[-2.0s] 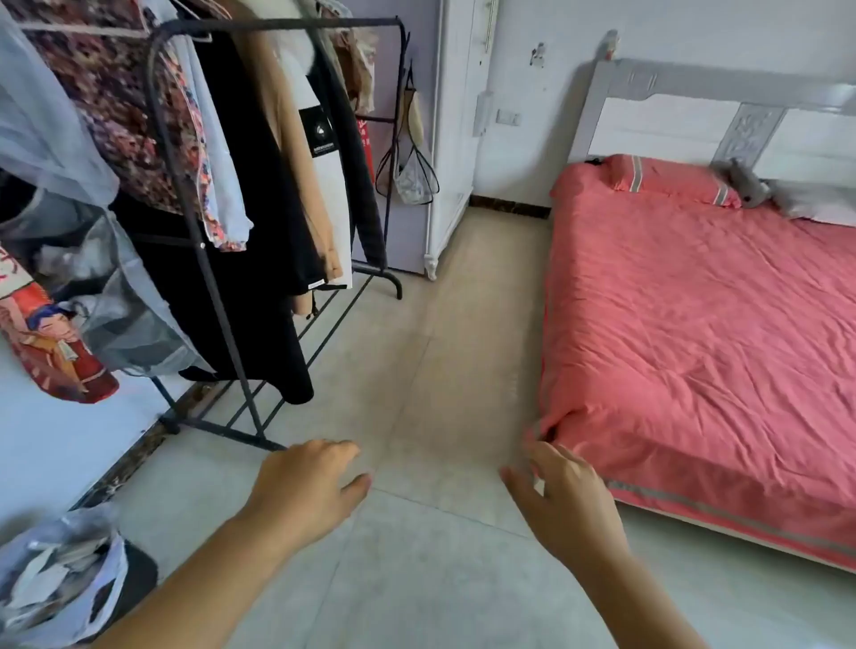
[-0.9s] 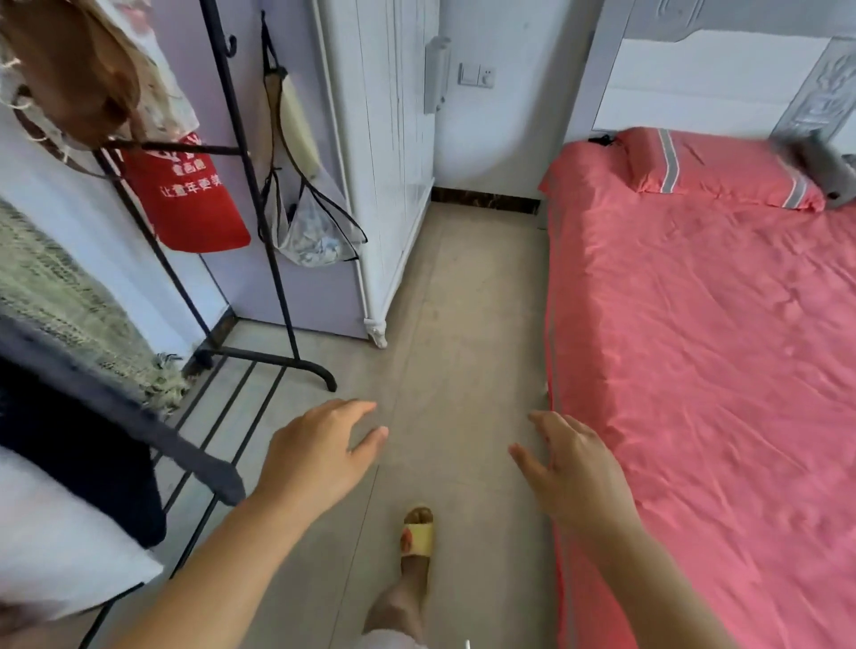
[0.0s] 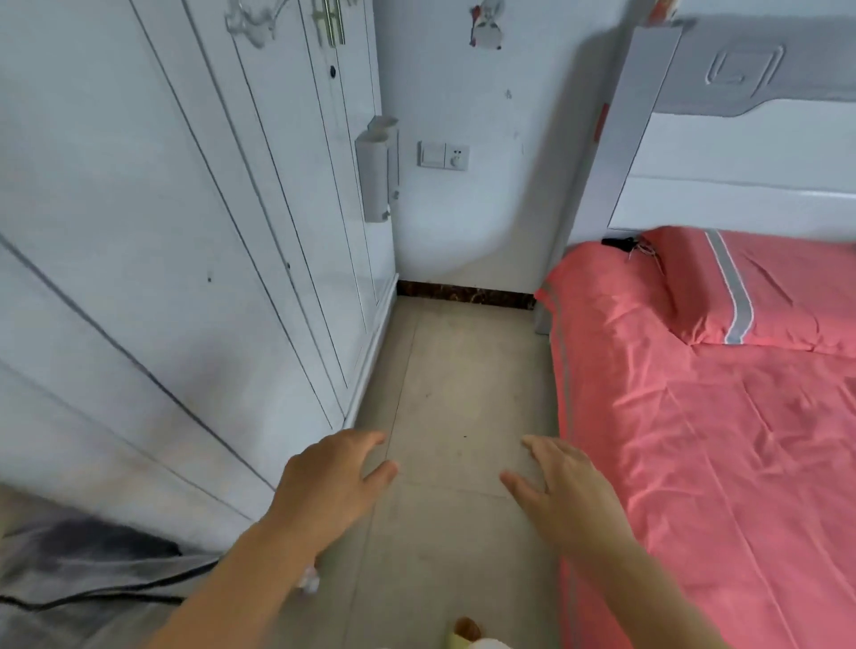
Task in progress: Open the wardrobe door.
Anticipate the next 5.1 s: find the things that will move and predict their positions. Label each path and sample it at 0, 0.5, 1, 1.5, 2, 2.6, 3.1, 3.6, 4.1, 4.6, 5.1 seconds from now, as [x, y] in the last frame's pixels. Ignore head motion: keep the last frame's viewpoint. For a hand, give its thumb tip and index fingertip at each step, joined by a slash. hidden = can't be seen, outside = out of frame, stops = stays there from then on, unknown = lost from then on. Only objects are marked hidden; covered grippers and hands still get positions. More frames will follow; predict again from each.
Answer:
white wardrobe door with gold handle and lock: [366, 134] [366, 134] [366, 134] [366, 134] outside outside outside outside outside outside outside
white wardrobe door with gold handle: [297, 174] [297, 174] [297, 174] [297, 174] [297, 174] [297, 174] [297, 174] [297, 174] [297, 174] [297, 174] [181, 8]
left hand: [400, 450]/[392, 419] [408, 222]/[396, 215] [396, 119]/[380, 112] [373, 58]/[351, 46] [357, 32]/[332, 0] [358, 25]/outside [438, 35]/outside [479, 31]/outside [465, 31]/outside [373, 29]/[351, 11] [343, 7]/outside
right hand: [503, 462]/[519, 427] [455, 211]/[461, 201] [419, 114]/[412, 107] [372, 44]/[353, 32] [347, 32]/outside [395, 36]/[391, 7] [457, 15]/outside [498, 2]/outside outside [413, 25]/[401, 19] [384, 32]/[376, 23]

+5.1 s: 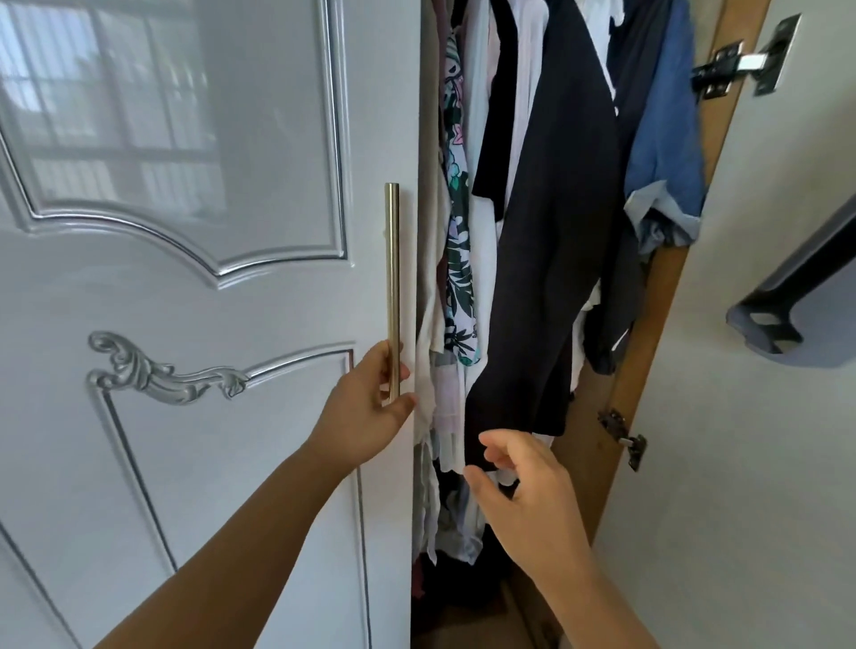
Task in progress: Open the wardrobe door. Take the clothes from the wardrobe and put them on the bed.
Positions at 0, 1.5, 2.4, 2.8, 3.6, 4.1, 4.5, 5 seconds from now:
white wardrobe door with gold handle: [227, 321] outside outside outside outside outside hidden hidden
dark brown jacket on pink hanger: hidden [250, 312] [250, 312] [250, 312] [250, 312] [250, 312] [340, 28] [352, 40]

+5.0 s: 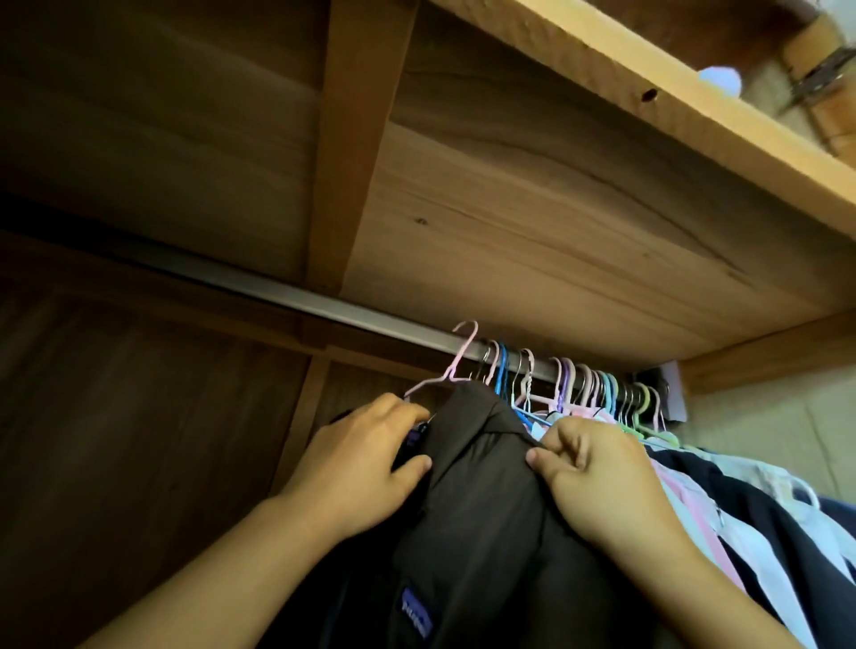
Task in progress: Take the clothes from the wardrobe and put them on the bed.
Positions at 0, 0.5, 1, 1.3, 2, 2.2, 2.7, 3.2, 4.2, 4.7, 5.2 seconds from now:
dark brown jacket on pink hanger: [461, 549] [509, 634] hidden hidden hidden hidden hidden hidden hidden hidden hidden
left hand: [439, 445]/[441, 397] [444, 425]/[419, 364] outside unknown
right hand: [530, 438]/[554, 458] [616, 532]/[672, 564] unknown

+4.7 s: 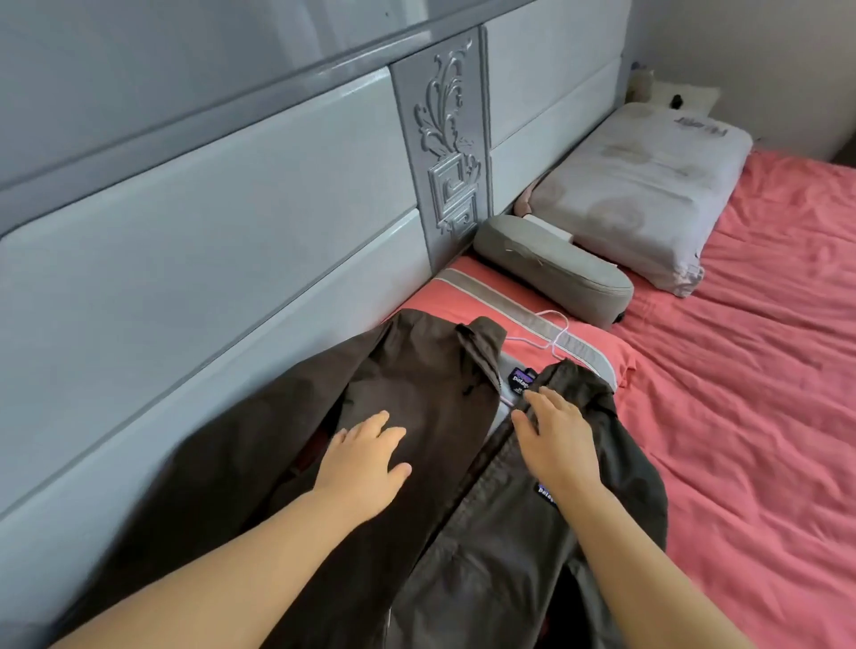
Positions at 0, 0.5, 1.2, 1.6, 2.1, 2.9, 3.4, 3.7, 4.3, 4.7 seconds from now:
left hand: [413, 454]/[407, 414] outside unknown
right hand: [519, 408]/[526, 389] outside/[36, 613] unknown

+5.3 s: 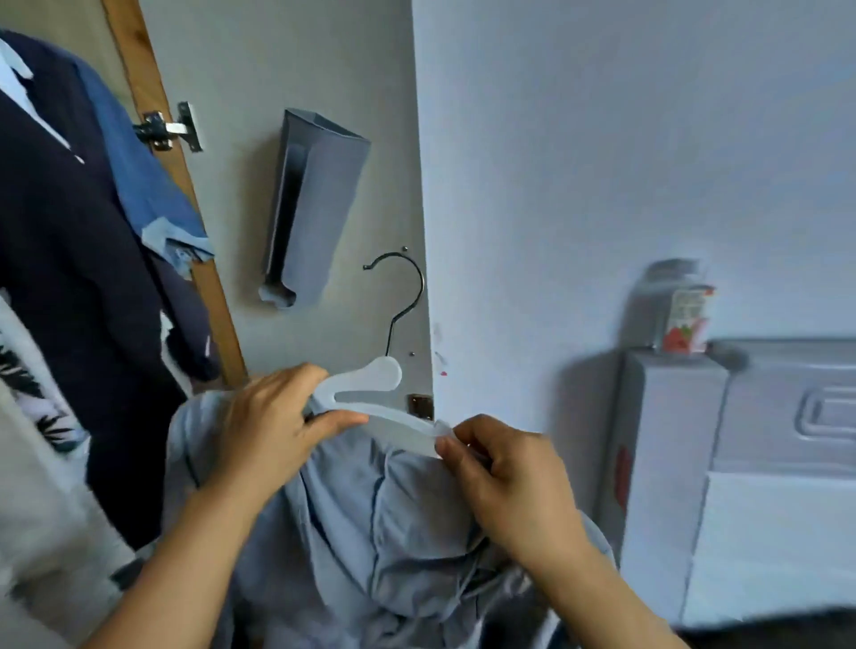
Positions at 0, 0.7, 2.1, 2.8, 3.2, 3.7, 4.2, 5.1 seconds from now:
gray hooded jacket on white hanger: [381, 555] outside outside outside stops
left hand: [368, 405]/[319, 398] outside outside [727, 621]/[711, 588] [371, 540]/[364, 516] outside outside outside
right hand: [443, 441]/[452, 447] outside outside [780, 617]/[764, 605] [419, 532]/[416, 515] [51, 448]/[51, 430] outside outside

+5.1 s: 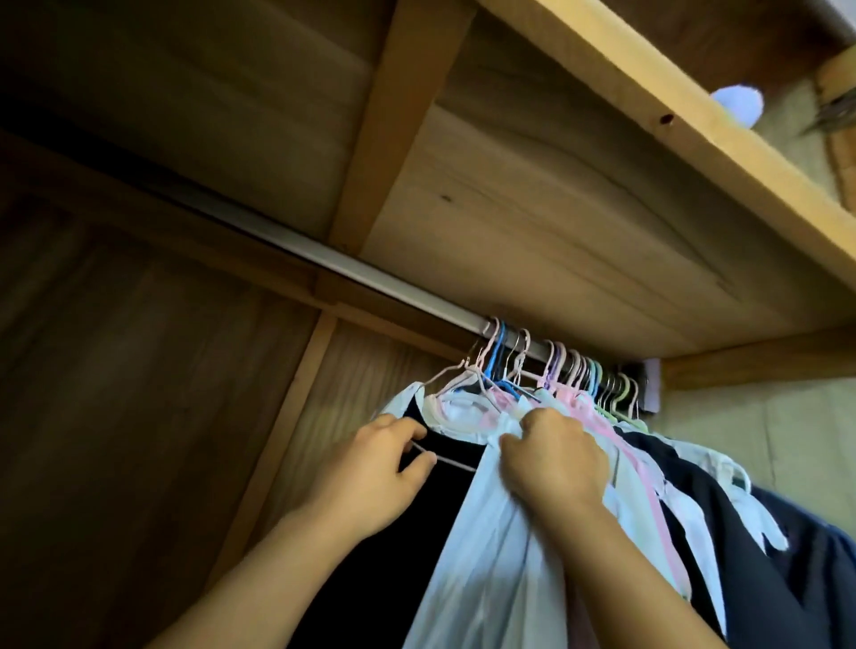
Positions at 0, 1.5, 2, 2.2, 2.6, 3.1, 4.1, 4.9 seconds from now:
white shirt with black garment on wire hanger: [435, 535] outside hidden hidden hidden hidden hidden hidden
left hand: [437, 443]/[430, 422] outside unknown
right hand: [514, 427]/[522, 432] outside unknown

